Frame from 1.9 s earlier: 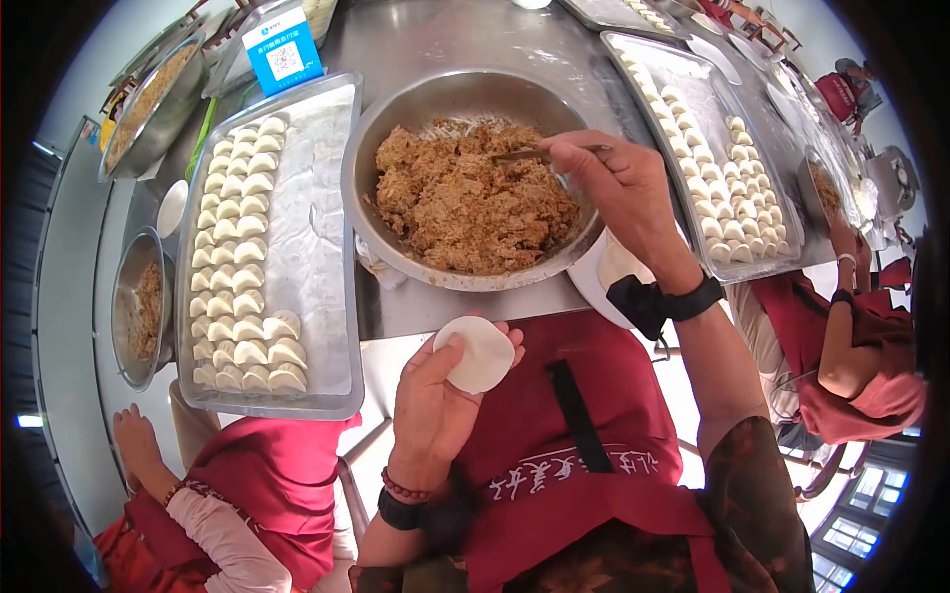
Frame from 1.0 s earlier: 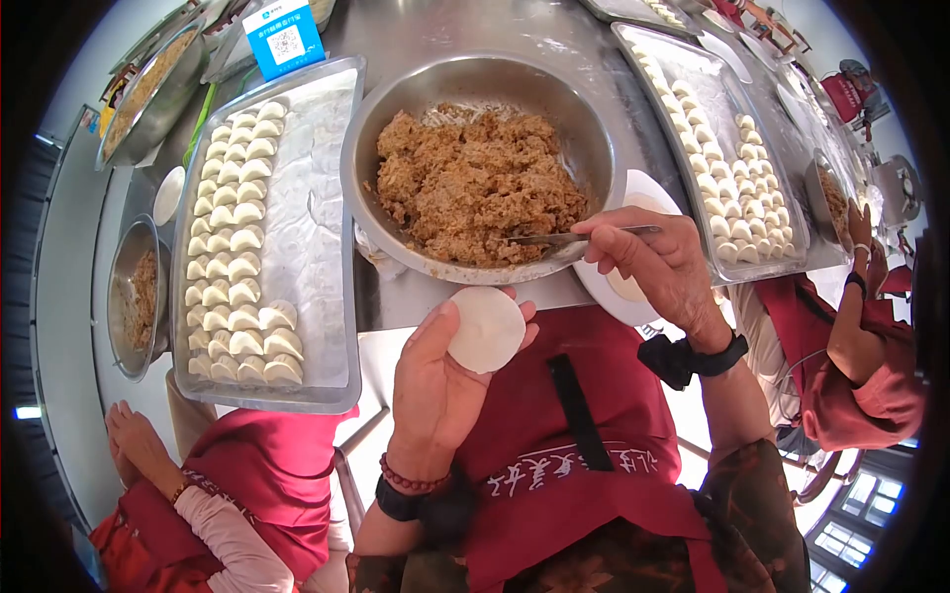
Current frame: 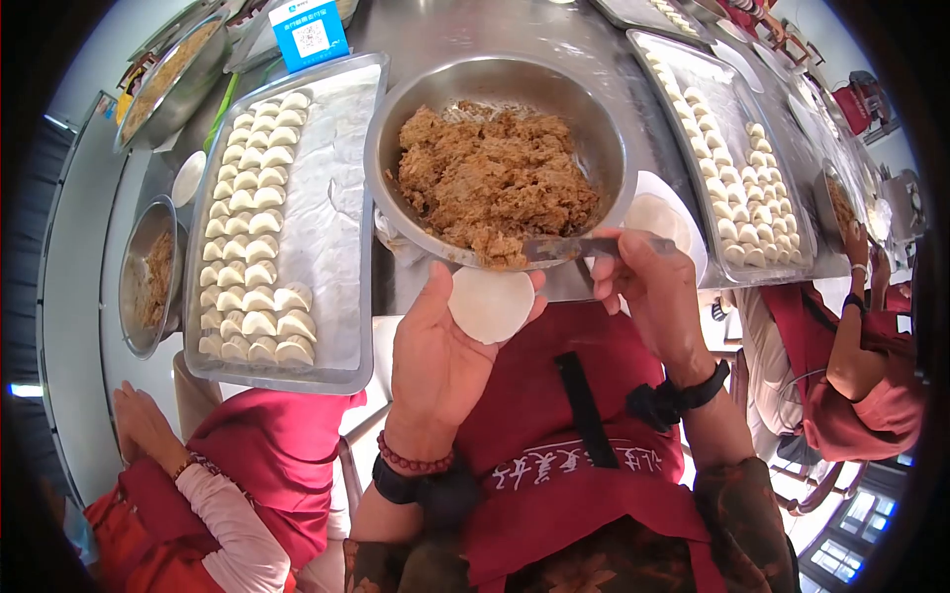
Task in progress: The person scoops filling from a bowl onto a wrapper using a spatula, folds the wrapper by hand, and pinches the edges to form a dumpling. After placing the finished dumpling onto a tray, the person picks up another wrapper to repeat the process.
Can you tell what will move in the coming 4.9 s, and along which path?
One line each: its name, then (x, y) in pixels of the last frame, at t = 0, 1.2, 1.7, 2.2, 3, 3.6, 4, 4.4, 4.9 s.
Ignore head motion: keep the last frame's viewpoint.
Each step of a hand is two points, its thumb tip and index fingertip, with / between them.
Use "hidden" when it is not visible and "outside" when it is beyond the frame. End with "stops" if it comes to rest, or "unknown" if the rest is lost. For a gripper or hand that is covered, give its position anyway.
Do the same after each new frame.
metal spatula: (591, 246) (547, 351) (552, 357) (571, 361) (571, 336) (561, 370) (564, 344) (555, 347) (562, 331)
round dumpling wrapper: (491, 302) (479, 320) (484, 324) (484, 324) (495, 331) (484, 327) (487, 326) (491, 327) (497, 332)
left hand: (430, 265)/(488, 244) (417, 282)/(476, 274) (414, 290)/(483, 281) (410, 294)/(483, 286) (425, 297)/(491, 288) (411, 297)/(483, 289) (437, 300)/(488, 286) stops
right hand: (629, 234)/(593, 236) (559, 387)/(561, 364) (568, 399)/(572, 377) (601, 393)/(598, 376) (595, 369)/(590, 349) (587, 399)/(579, 385) (596, 371)/(584, 353) (581, 374)/(572, 357) (594, 356)/(582, 338)

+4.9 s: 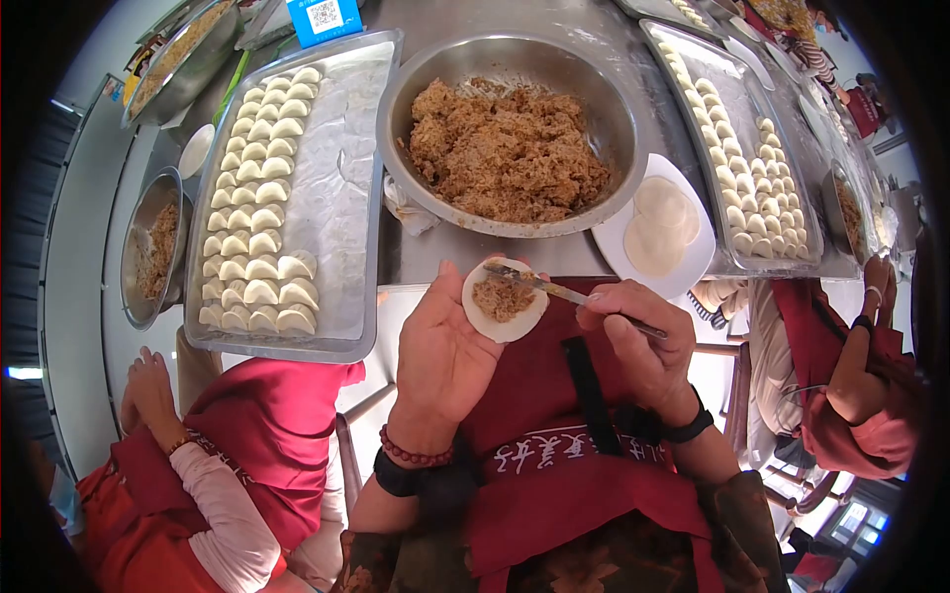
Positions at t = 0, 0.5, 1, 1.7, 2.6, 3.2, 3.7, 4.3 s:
metal spatula: (573, 296) (610, 248) (585, 218) stops
round dumpling wrapper: (505, 299) (498, 296) (509, 297) (541, 311) (539, 312) (536, 294) (537, 303) (542, 315)
left hand: (443, 264)/(501, 258) (432, 264)/(498, 255) (437, 262)/(512, 258) (470, 271)/(537, 267) (569, 313)/(567, 269) (524, 311)/(526, 250) (540, 317)/(531, 259) (562, 327)/(536, 255)
right hand: (604, 326)/(592, 306) (642, 280)/(631, 260) (596, 236)/(598, 211) (571, 348)/(575, 323) (562, 299)/(555, 287) (571, 299)/(544, 268) (570, 296)/(554, 285) (571, 310)/(548, 288)

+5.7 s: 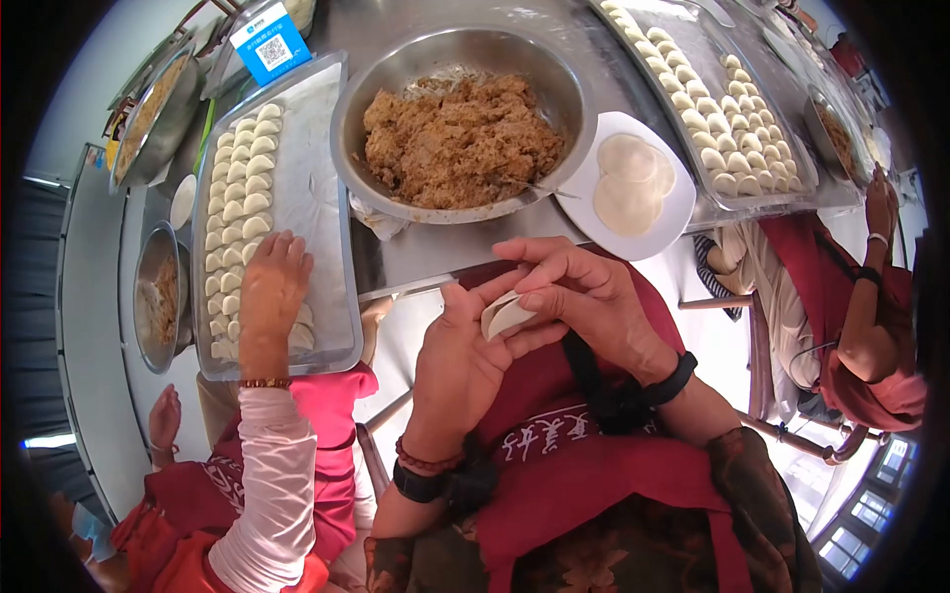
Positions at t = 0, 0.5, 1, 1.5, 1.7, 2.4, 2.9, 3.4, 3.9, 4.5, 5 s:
round dumpling wrapper: (508, 313) (504, 324) (503, 308) (497, 311) (487, 321) (489, 303) (493, 310) (500, 310) (511, 294) (512, 301) (502, 312)
left hand: (444, 285)/(525, 271) (450, 282)/(523, 281) (431, 276)/(529, 276) (453, 279)/(509, 270) (467, 281)/(515, 270) (450, 279)/(512, 268) (470, 281)/(512, 268) (460, 272)/(512, 264) (464, 280)/(516, 274) (469, 282)/(512, 271) (458, 277)/(517, 268)
right hand: (530, 303)/(524, 294) (518, 323)/(505, 304) (515, 307)/(510, 293) (507, 315)/(502, 296) (508, 320)/(502, 299) (510, 309)/(503, 293) (508, 311)/(503, 292) (506, 312)/(497, 292) (513, 298)/(505, 285) (509, 314)/(497, 283) (516, 306)/(504, 296)

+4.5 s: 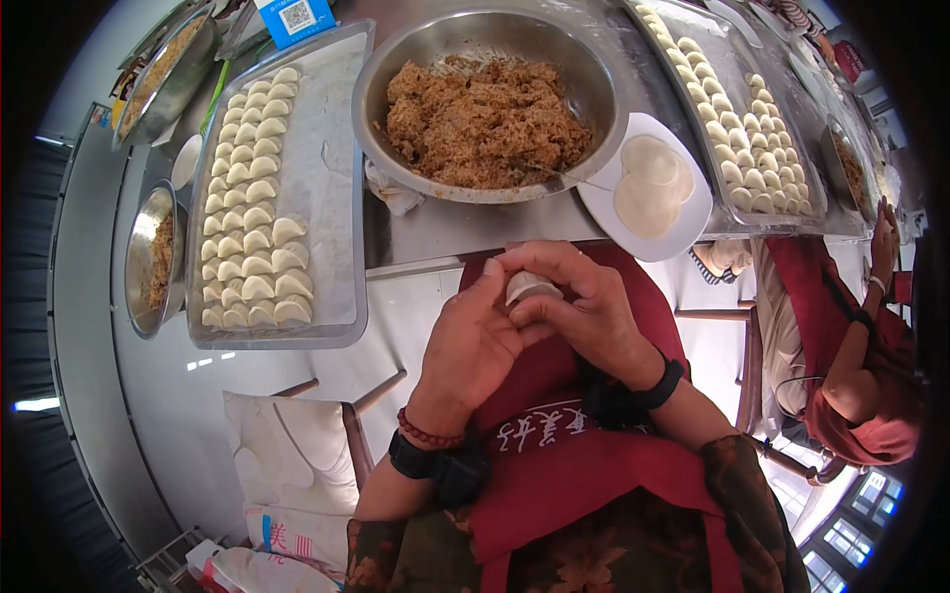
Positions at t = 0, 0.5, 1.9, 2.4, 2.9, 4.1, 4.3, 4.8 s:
round dumpling wrapper: (530, 289) (518, 299) (515, 297) (517, 294) (520, 293) (526, 291) (522, 292) (519, 304)
right hand: (525, 302)/(516, 269) (533, 295)/(522, 283) (533, 294)/(521, 287) (534, 288)/(521, 277) (531, 295)/(518, 275) (529, 307)/(521, 259) (530, 306)/(522, 260) (533, 303)/(526, 292)

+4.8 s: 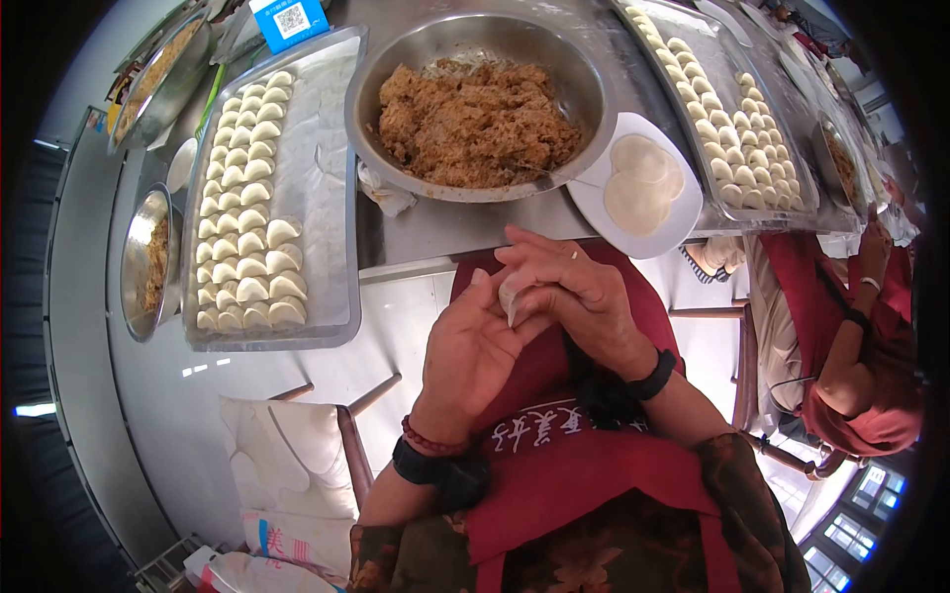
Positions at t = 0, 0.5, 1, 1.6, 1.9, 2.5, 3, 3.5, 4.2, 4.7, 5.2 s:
round dumpling wrapper: (511, 301) (508, 310) (523, 304) (708, 169) (729, 73) (682, 33) (667, 36) stops
left hand: (477, 274)/(516, 257) (469, 269)/(527, 270) (470, 249)/(545, 262) (508, 214)/(527, 218) (509, 207)/(519, 210) unknown
right hand: (525, 299)/(517, 289) (518, 336)/(511, 321) (545, 289)/(531, 286) (714, 153)/(697, 144) (724, 57)/(714, 55) (675, 23)/(673, 22) (665, 32)/(659, 29) (681, 30)/(675, 23) (654, 184)/(660, 167) (636, 176)/(643, 159) (626, 173)/(636, 158)

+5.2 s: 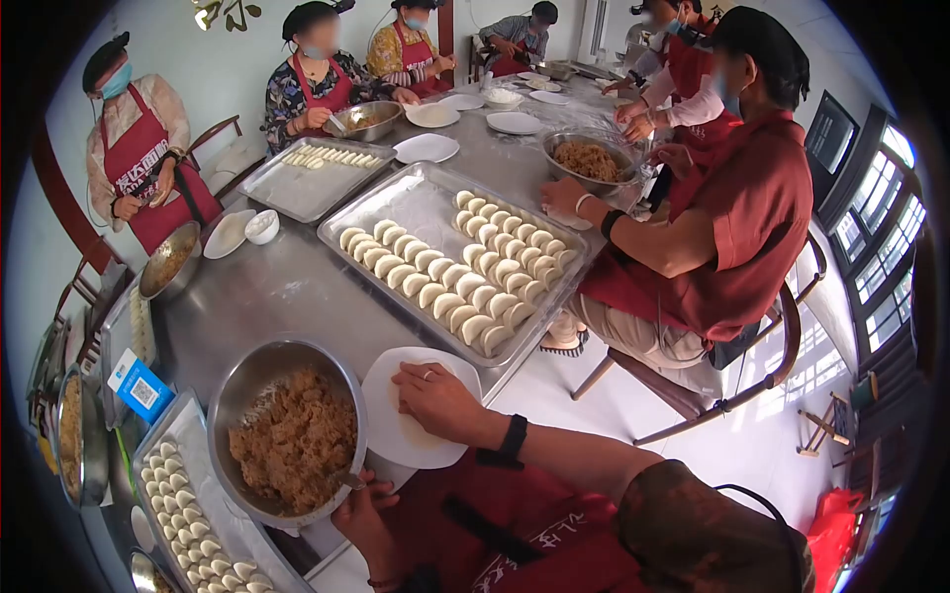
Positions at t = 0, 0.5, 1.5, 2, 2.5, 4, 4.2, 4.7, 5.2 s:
metal spatula: (350, 479) (350, 479) (350, 479) (350, 479) (350, 479) (284, 407) (290, 401) (303, 441) (319, 451)
round dumpling wrapper: (417, 396) (421, 369) (396, 521) (392, 534) (355, 552) (346, 541) stops
left hand: (355, 478)/(361, 472) (357, 483)/(370, 476) (383, 524)/(386, 505) (373, 537)/(381, 514) (340, 563)/(342, 536) (309, 547)/(328, 524) (307, 545)/(326, 523) stops
right hand: (404, 409)/(401, 392) (449, 337)/(422, 346) (393, 513)/(385, 504) (388, 520)/(381, 514) (381, 503)/(378, 495) (279, 410)/(287, 404) (282, 404)/(302, 407) (295, 442)/(300, 442) (315, 454)/(313, 450)

